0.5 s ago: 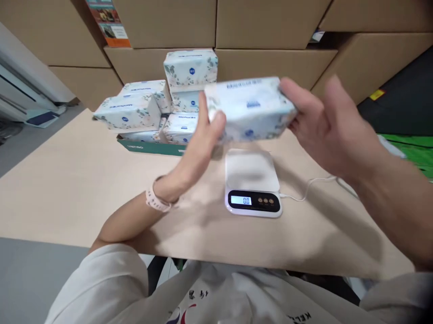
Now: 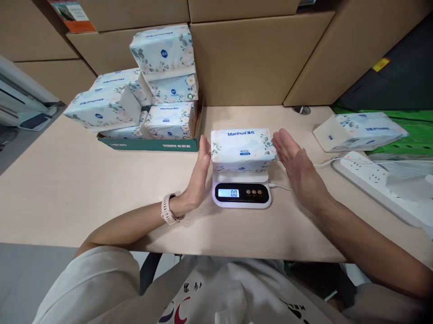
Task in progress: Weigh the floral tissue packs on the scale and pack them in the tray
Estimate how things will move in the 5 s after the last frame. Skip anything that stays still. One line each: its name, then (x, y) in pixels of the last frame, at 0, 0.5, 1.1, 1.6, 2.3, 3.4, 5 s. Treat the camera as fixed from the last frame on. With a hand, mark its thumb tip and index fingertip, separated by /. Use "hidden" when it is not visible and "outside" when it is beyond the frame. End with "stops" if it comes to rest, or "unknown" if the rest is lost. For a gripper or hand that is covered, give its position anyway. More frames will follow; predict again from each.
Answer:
floral tissue pack: (243, 149) (245, 146) (245, 146) (245, 146) (245, 146) (245, 146) (294, 130)
left hand: (207, 152)/(203, 130) (200, 149)/(210, 138) (200, 152)/(210, 140) (202, 152)/(211, 139) (203, 151)/(212, 138) (209, 154)/(218, 146) (279, 130)/(275, 110)
right hand: (302, 149)/(278, 129) (307, 160)/(282, 142) (309, 158)/(277, 149) (310, 157)/(277, 150) (311, 158)/(277, 150) (308, 158)/(276, 151) (307, 138)/(318, 120)

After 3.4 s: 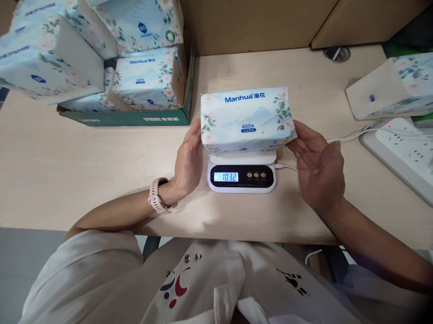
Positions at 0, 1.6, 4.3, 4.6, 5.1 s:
floral tissue pack: (248, 119) (319, 88) (328, 55) stops
floral tissue pack: (49, 61) (49, 61) outside (240, 169) (253, 163)
left hand: (198, 131)/(211, 119) (299, 88)/(297, 54) unknown
right hand: (339, 134)/(290, 122) (338, 101)/(361, 68) unknown

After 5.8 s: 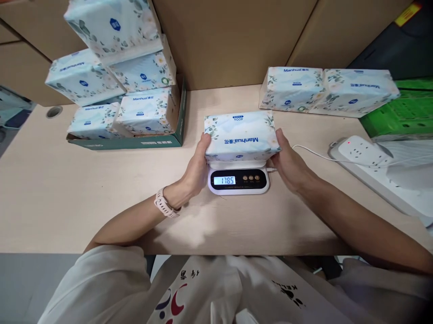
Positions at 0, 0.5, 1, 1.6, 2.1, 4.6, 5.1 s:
floral tissue pack: (241, 137) (241, 136) (241, 136) (241, 136) (241, 136) (386, 45) (382, 50)
left hand: (214, 127)/(228, 127) (181, 122)/(188, 122) (189, 127)/(190, 131) (190, 140)/(196, 136) (191, 141)/(195, 137) (325, 67)/(334, 37) outside/(75, 9)
right hand: (280, 126)/(248, 132) (319, 131)/(311, 117) (332, 136)/(305, 119) (312, 142)/(290, 126) (308, 145)/(286, 129) (428, 46)/outside unknown

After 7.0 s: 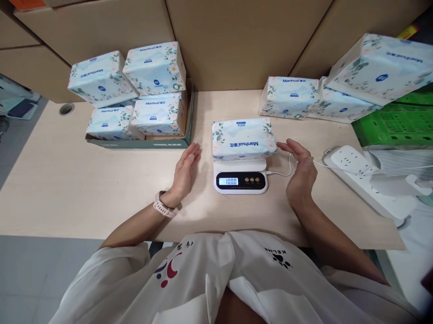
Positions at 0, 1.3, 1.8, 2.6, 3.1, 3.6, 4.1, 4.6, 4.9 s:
floral tissue pack: (244, 139) (244, 139) (244, 139) (267, 119) (311, 71) stops
floral tissue pack: (155, 68) (155, 68) (155, 68) (155, 68) (155, 68) (155, 68) (155, 74) (216, 100) (241, 140)
right hand: (307, 159)/(286, 140) (315, 157)/(284, 143) (313, 156)/(281, 145) (280, 145)/(298, 113) (335, 71)/(347, 58) (210, 54)/(205, 62) (167, 43)/(164, 64) unknown

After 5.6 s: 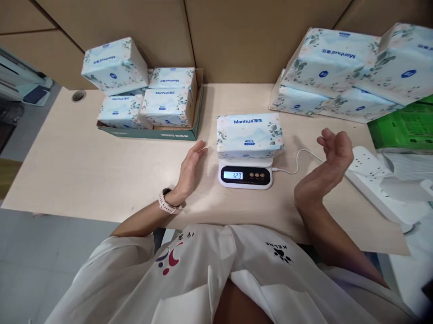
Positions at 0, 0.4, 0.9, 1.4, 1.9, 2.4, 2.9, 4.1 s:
floral tissue pack: (249, 135) (249, 135) (249, 135) (249, 135) (249, 135) (249, 135) (430, 35) outside
left hand: (194, 150)/(203, 141) (192, 148)/(202, 143) (193, 147)/(203, 144) (192, 147)/(203, 144) (192, 147)/(203, 144) (204, 156)/(213, 139) (329, 96)/(328, 51) (147, 103)/(146, 109)
right hand: (338, 168)/(342, 134) (336, 168)/(331, 135) (335, 167)/(325, 136) unknown

